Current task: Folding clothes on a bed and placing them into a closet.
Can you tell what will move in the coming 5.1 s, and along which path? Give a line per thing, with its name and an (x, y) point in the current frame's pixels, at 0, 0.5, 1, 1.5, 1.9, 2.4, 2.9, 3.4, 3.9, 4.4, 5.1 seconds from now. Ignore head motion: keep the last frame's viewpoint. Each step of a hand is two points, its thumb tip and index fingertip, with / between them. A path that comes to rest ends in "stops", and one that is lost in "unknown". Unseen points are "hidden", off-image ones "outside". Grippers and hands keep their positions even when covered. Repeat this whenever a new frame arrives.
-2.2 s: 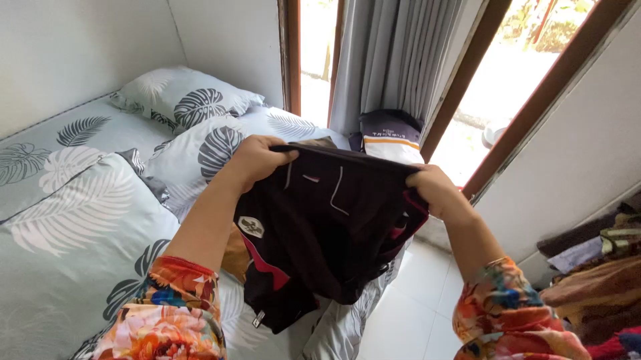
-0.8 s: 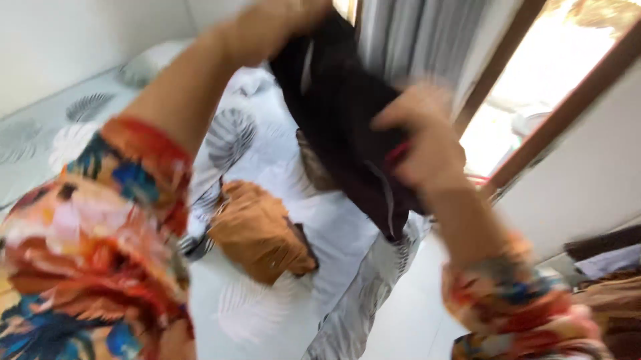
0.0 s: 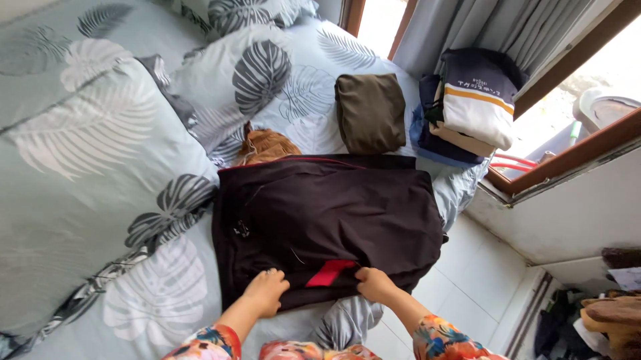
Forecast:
black track jacket with red trim: (329, 228) (328, 227) (328, 225) (330, 219) (332, 222) (330, 213) (328, 215) (329, 215) (322, 236) (320, 240) (330, 230)
left hand: (276, 305)/(283, 290) (270, 308)/(279, 305) (271, 284)/(279, 285) (264, 257)/(275, 249) (237, 265)/(252, 257) (258, 229)/(246, 221) (270, 254)/(264, 256) (245, 238)/(248, 241) (210, 308)/(209, 310) (220, 282)/(212, 265) (252, 192)/(250, 168)
right hand: (360, 287)/(356, 276) (382, 297)/(390, 268) (369, 309)/(365, 288) (384, 284)/(381, 273) (447, 253)/(431, 246) (424, 226)/(432, 214) (440, 243)/(454, 237) (436, 234)/(442, 227) (451, 257)/(446, 246) (443, 276)/(446, 273) (397, 189)/(400, 180)

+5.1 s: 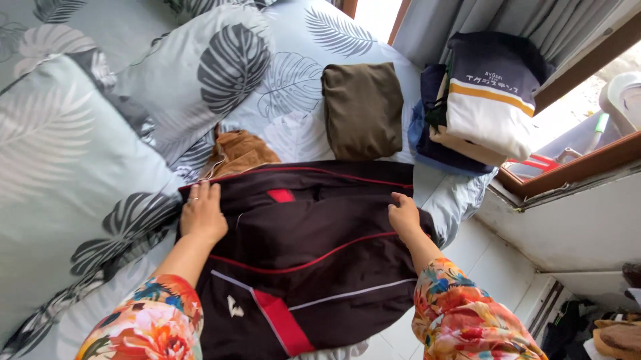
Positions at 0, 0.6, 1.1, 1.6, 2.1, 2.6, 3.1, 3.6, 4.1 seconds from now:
black track jacket with red trim: (309, 255) (314, 246) (303, 262) (308, 274) (315, 270) (311, 259) (309, 279) (311, 276) (314, 282)
left hand: (217, 214)/(215, 186) (211, 200)/(211, 188) (181, 226)/(183, 221) (207, 278)/(215, 267) (239, 228)/(231, 221) (193, 200)/(197, 204) (257, 243)/(248, 235) (250, 251)/(245, 249) (276, 283)/(272, 277)
right hand: (390, 205)/(394, 193) (401, 182)/(415, 178) (434, 196)/(431, 198) (427, 240)/(433, 234) (410, 203)/(423, 201) (477, 216)/(474, 206) (430, 238)/(431, 239) (444, 230)/(440, 227) (430, 252)/(431, 249)

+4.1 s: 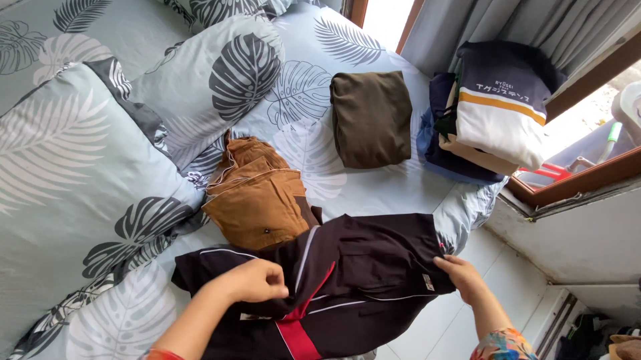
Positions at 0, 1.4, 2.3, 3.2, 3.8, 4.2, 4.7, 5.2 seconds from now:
black track jacket with red trim: (320, 288) (317, 277) (316, 264) (335, 276) (311, 241) (310, 250) (310, 254) (315, 255)
left hand: (282, 287)/(279, 281) (266, 217)/(244, 207) (195, 184)/(200, 185) (271, 206)/(255, 185) (206, 95)/(184, 62) (246, 275)/(254, 248) (221, 280)/(208, 255) (250, 284)/(258, 273)
right hand: (438, 260)/(438, 257) (453, 243)/(448, 242) (481, 224)/(474, 218) (441, 224)/(434, 222) (443, 181)/(447, 169) (423, 240)/(438, 231) (409, 250)/(427, 247) (431, 248)/(444, 239)

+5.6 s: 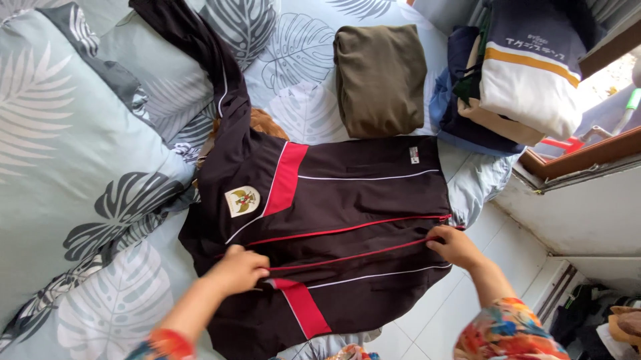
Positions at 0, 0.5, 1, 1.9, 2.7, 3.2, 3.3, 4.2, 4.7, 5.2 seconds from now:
black track jacket with red trim: (320, 235) (321, 232) (318, 228) (319, 215) (323, 216) (319, 211) (319, 209) (322, 209) (331, 197) (330, 204)
left hand: (263, 273)/(263, 267) (204, 237)/(200, 239) (224, 304)/(197, 310) (188, 230)/(198, 224) (230, 231)/(213, 212) (231, 234)/(220, 213) (228, 231)/(228, 212) (224, 219)/(226, 218) (204, 209)/(205, 208) (209, 226)/(209, 226)
right hand: (430, 241)/(429, 236) (433, 215)/(438, 212) (422, 282)/(427, 288) (456, 222)/(452, 221) (348, 317)/(340, 298) (402, 214)/(388, 215) (421, 196)/(407, 194) (375, 174)/(392, 154) (487, 27)/(480, 21) (493, 164)/(464, 164)

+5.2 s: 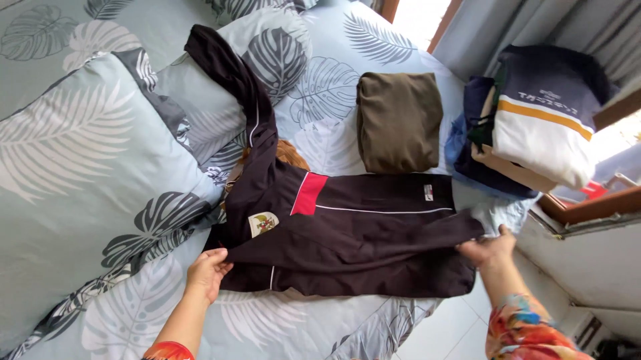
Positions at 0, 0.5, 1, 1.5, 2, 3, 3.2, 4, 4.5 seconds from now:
black track jacket with red trim: (339, 238) (336, 240) (338, 239) (329, 243) (325, 242) (336, 258) (329, 260) (302, 259) (328, 259)
left hand: (223, 249)/(223, 249) (219, 264)/(221, 248) (221, 254)/(212, 244) (241, 183)/(233, 176) (232, 169)/(228, 168) (243, 254)/(234, 238) (249, 236)/(238, 223) (205, 236)/(211, 225) (252, 227)/(246, 222)
right hand: (502, 213)/(473, 210) (483, 242)/(488, 239) (431, 252)/(442, 234) (416, 201)/(414, 186) (410, 194)/(412, 183) (382, 242)/(378, 233) (316, 229)/(313, 223) (316, 175)/(313, 158) (407, 233)/(417, 213)

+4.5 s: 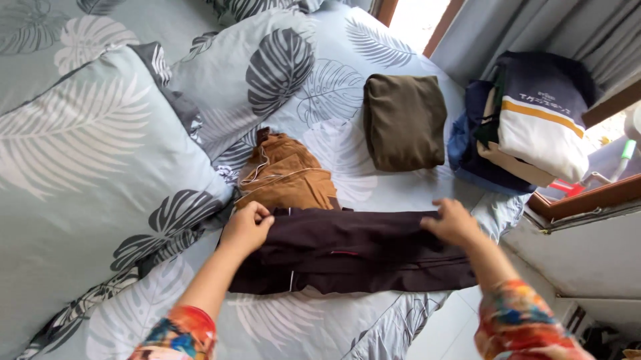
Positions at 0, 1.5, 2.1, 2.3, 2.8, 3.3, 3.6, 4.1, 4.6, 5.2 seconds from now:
black track jacket with red trim: (351, 250) (350, 251) (349, 251) (356, 255) (399, 252) (401, 252) (429, 246) (440, 252) (429, 256) (411, 291)
left hand: (276, 220)/(268, 215) (227, 259)/(197, 266) (203, 260)/(223, 258) (240, 243)/(257, 242) (349, 258)/(331, 231) (354, 249)/(321, 239) (430, 240)/(393, 227) (468, 257)/(469, 221) (453, 236)/(425, 210) (396, 264)/(366, 263)
right hand: (424, 223)/(432, 204) (311, 267)/(314, 232) (283, 298)/(282, 247) (263, 311)/(275, 244) (383, 259)/(374, 256) (374, 294)/(388, 248) (393, 285)/(402, 262) (450, 269)/(429, 267) (452, 277)/(430, 284) (438, 299)/(436, 308)

